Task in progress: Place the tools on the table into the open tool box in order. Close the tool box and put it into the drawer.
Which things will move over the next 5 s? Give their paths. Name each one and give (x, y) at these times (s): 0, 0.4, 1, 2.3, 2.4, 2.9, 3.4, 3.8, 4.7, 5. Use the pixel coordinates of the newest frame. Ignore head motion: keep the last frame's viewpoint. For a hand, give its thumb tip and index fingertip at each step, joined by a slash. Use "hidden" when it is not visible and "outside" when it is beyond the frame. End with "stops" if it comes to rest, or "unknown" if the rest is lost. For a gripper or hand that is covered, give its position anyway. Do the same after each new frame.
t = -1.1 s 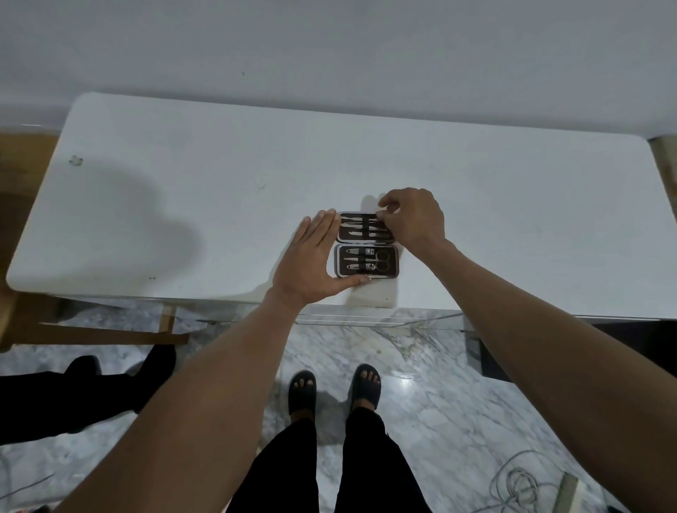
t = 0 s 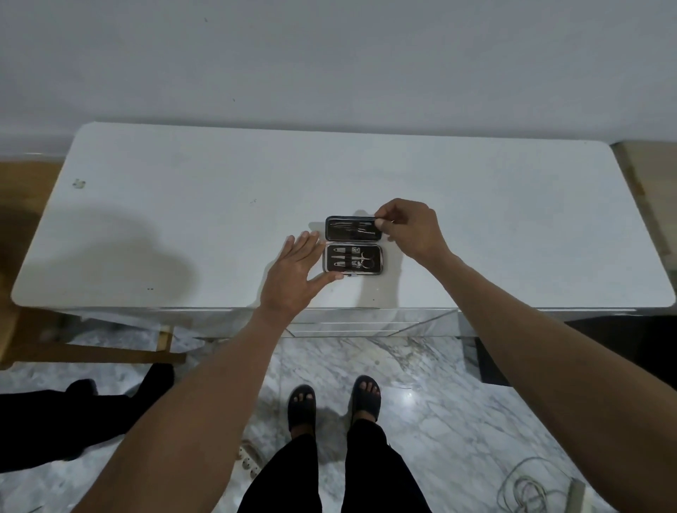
brown checkered manicure tool case: (353, 246) (353, 257) (351, 258) (353, 259) (353, 259) (353, 259) (353, 259) (353, 259) (348, 262) (345, 259)
white cabinet drawer: (344, 315) (344, 315) (344, 315) (344, 315) (344, 315) (356, 315) (360, 347) (361, 361) (355, 364) (355, 364)
left hand: (339, 270)/(319, 241) (344, 283)/(316, 234) (334, 264)/(322, 235) (337, 350)/(317, 323) (336, 346)/(312, 316) (326, 342)/(302, 308) (327, 410)/(301, 370) (325, 435)/(302, 398) (322, 302)/(285, 250) (324, 309)/(287, 251)
right hand: (380, 223)/(379, 222) (375, 272)/(375, 259) (365, 266)/(376, 242) (397, 359)/(410, 328) (399, 354)/(414, 319) (394, 351)/(415, 310) (399, 413)/(421, 371) (408, 440)/(422, 402) (347, 279)/(358, 238) (339, 276)/(344, 241)

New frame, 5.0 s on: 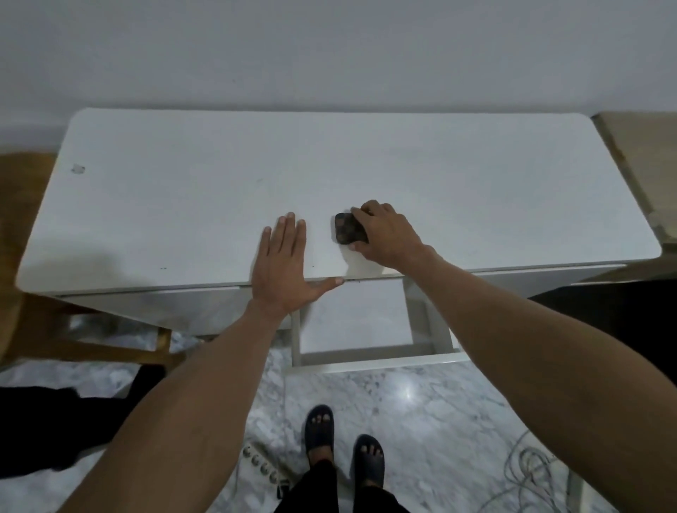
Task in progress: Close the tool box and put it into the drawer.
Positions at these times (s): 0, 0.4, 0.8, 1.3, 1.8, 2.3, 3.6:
brown checkered manicure tool case: (358, 227) (373, 251) (399, 308) (367, 317) (359, 320) (387, 334) (387, 334)
white cabinet drawer: (366, 330) (366, 330) (366, 330) (366, 330) (366, 330) (366, 330) (377, 317)
left hand: (340, 278)/(298, 226) (341, 279)/(297, 225) (341, 278)/(299, 223) (342, 277)/(298, 221) (347, 277)/(300, 221) (345, 279)/(295, 231) (370, 369)/(330, 319)
right hand: (352, 245)/(354, 212) (367, 269)/(371, 237) (389, 323)/(392, 286) (368, 331)/(369, 304) (363, 337)/(364, 303) (382, 312)/(391, 285) (419, 357)/(435, 315)

